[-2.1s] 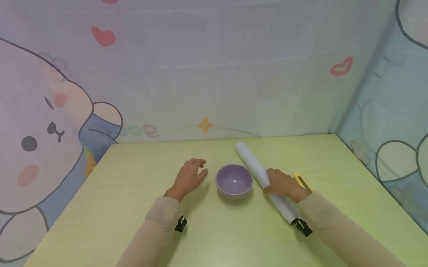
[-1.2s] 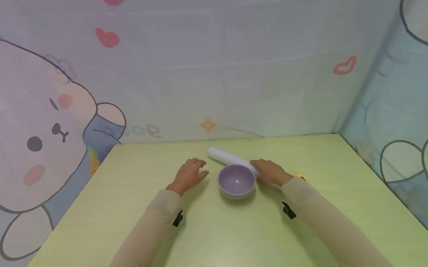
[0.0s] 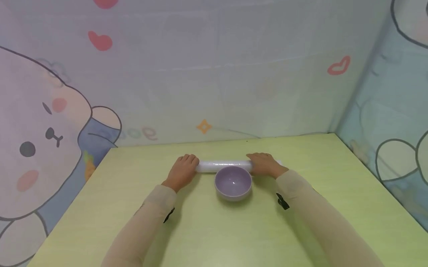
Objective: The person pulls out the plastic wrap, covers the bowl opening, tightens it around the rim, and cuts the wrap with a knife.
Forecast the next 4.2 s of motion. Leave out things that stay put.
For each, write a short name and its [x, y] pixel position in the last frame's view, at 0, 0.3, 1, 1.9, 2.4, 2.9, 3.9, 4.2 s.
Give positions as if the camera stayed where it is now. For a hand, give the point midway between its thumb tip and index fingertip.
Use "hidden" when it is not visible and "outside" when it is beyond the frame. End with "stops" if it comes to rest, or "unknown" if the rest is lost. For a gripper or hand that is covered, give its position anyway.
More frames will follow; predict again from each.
left hand: [195, 165] [195, 164] [197, 153] [203, 154] [202, 151] stops
right hand: [243, 161] [251, 164] [252, 165] [252, 165] [248, 165] [237, 162] [243, 162] [257, 163]

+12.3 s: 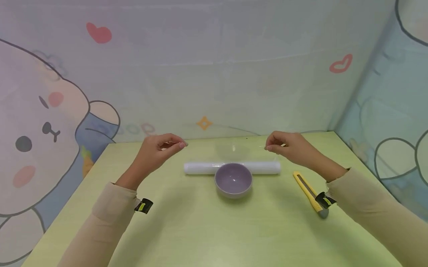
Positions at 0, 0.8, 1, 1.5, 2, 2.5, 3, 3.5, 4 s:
left hand: [185, 145] [189, 198] [191, 207] [193, 202] [201, 193] [206, 189] [213, 182] [216, 182] [218, 184]
right hand: [262, 149] [261, 186] [260, 192] [258, 191] [255, 187] [251, 186] [248, 183] stops

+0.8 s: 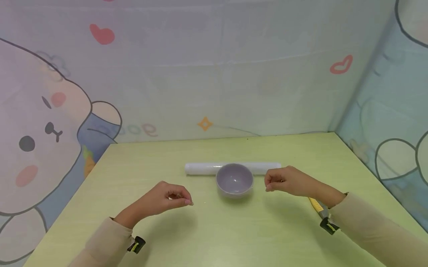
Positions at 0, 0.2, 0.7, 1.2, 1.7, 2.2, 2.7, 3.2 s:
left hand: [190, 198] [193, 207] [195, 202] [202, 193] [208, 189] [214, 182] [217, 183] [219, 184]
right hand: [262, 186] [261, 193] [259, 191] [256, 187] [252, 186] [249, 183] stops

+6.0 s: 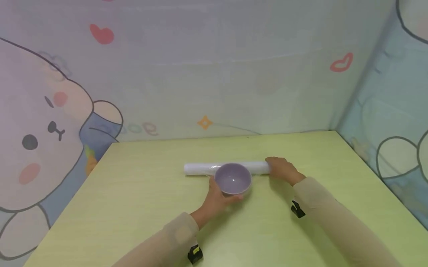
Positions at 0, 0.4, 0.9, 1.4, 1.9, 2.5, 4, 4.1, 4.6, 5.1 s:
white roll of plastic wrap: [233, 168] [234, 167] [237, 164] [243, 165] [244, 165] [244, 166] [252, 171] stops
purple bowl: [233, 180] [232, 179] [230, 179] [227, 179] [227, 179] [226, 178] [222, 174] stops
left hand: [227, 181] [227, 180] [224, 179] [221, 178] [219, 179] [219, 180] [215, 174] stops
right hand: [263, 164] [264, 167] [266, 170] [270, 176] [270, 178] [271, 180] [271, 190] [271, 191] [265, 175] [256, 178]

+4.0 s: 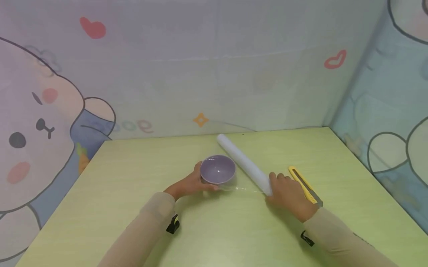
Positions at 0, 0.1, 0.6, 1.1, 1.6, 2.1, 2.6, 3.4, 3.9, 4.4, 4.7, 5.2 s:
white roll of plastic wrap: [248, 168] [248, 168] [249, 168] [248, 168] [250, 170] [256, 175] [256, 176] [255, 178] [261, 179] [261, 180] [263, 180] [267, 181]
right hand: [267, 186] [267, 187] [260, 172] [252, 174] [253, 175] [256, 181] [257, 178] [251, 173] [256, 174] [257, 177] [260, 175] [264, 176]

